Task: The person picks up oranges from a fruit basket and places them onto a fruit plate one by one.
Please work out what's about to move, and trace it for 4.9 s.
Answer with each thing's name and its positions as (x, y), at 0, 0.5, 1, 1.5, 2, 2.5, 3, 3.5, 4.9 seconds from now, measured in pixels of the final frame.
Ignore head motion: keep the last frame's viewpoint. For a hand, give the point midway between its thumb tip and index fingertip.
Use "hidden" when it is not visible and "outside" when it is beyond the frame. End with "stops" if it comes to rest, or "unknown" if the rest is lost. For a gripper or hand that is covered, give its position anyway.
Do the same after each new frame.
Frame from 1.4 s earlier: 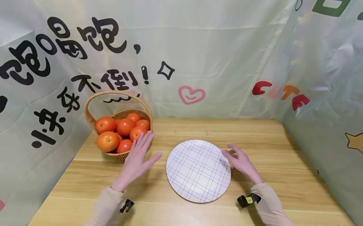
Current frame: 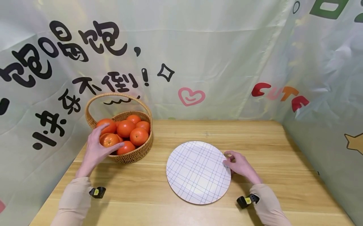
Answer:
light orange mandarin: (108, 143) (108, 143) (108, 143) (109, 143) (109, 143) (114, 140) (128, 140) (145, 142) (175, 150)
left hand: (118, 134) (119, 138) (118, 140) (117, 142) (116, 141) (121, 139) (135, 138) (153, 141) (182, 149)

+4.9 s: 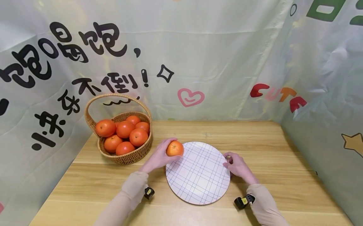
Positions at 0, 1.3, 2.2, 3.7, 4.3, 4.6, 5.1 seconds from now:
light orange mandarin: (175, 150) (185, 150) stops
left hand: (182, 149) (192, 148) (193, 148) (190, 148) (184, 147) (174, 144) (151, 136)

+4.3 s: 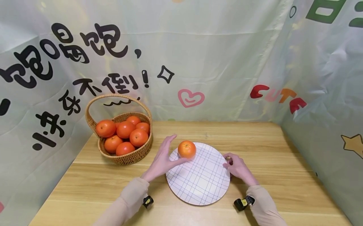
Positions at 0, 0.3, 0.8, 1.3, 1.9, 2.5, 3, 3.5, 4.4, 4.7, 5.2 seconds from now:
left hand: (184, 148) (174, 145) (151, 136) (129, 129) (114, 125) (110, 123) (112, 123) (111, 128) (112, 128) (114, 127) (119, 127)

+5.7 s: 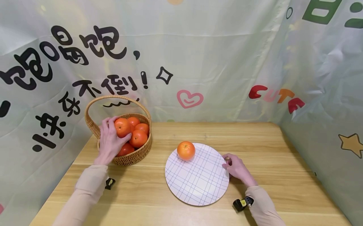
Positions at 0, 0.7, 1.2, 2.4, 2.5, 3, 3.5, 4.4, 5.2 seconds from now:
deep orange mandarin: (122, 127) (138, 126) (148, 127) (177, 132) (179, 132) (189, 136) (197, 137) (204, 143) (202, 148)
left hand: (126, 126) (143, 125) (154, 126) (182, 130) (184, 131) (195, 135) (202, 136) (208, 143) (207, 148)

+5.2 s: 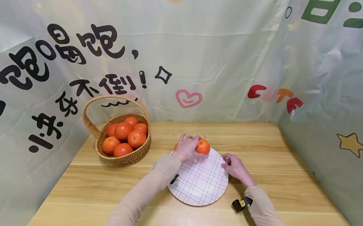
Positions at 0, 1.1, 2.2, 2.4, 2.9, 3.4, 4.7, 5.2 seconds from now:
left hand: (206, 148) (205, 150) (205, 149) (205, 147) (204, 146) (194, 143) (143, 131) (139, 136)

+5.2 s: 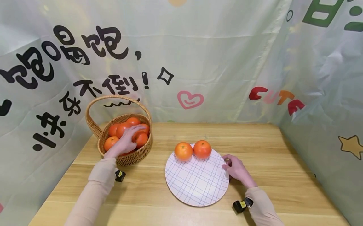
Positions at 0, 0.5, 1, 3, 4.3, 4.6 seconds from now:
deep orange mandarin: (140, 139) (140, 139) (140, 139) (151, 141) (165, 156) (168, 158)
left hand: (141, 136) (142, 139) (142, 139) (156, 140) (171, 155) (175, 159)

